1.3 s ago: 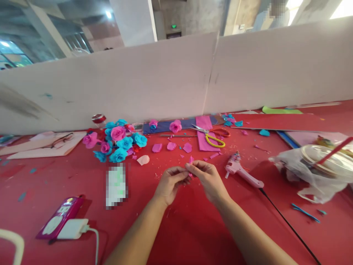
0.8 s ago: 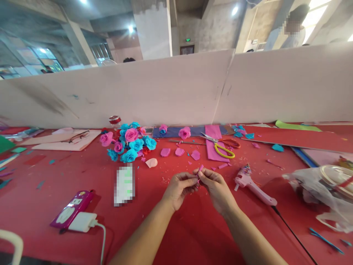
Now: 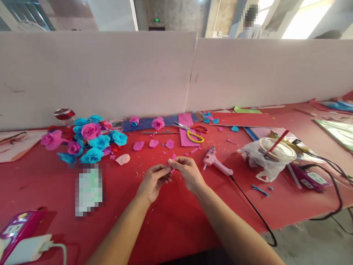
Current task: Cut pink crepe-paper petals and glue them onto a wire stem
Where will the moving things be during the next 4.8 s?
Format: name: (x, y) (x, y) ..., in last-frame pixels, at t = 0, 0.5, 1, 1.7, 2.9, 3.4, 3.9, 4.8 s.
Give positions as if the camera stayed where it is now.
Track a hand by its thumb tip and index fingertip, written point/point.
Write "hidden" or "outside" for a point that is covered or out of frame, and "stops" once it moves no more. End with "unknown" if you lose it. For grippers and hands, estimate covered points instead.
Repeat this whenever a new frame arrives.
pink hot glue gun: (213, 160) (213, 160) (213, 161) (213, 159) (178, 182) (174, 182) (184, 176) (199, 167)
wire stem with pink tip: (172, 166) (170, 167) (149, 189) (166, 189) (151, 194) (150, 193) (149, 193) (148, 191)
pink crepe-paper petal: (172, 171) (171, 172) (170, 169) (172, 170) (161, 177) (160, 176) stops
left hand: (170, 168)/(170, 169) (170, 168)/(169, 169) (166, 166)/(164, 166) (174, 166)/(171, 167) (163, 173)/(162, 175) (164, 173)/(161, 176) (162, 174)/(161, 175) (161, 171)/(159, 171)
right hand: (168, 159)/(172, 167) (168, 158)/(163, 162) (221, 170)/(218, 160) (207, 166)/(208, 166) (177, 189)/(183, 196) (173, 190)/(173, 190) unknown

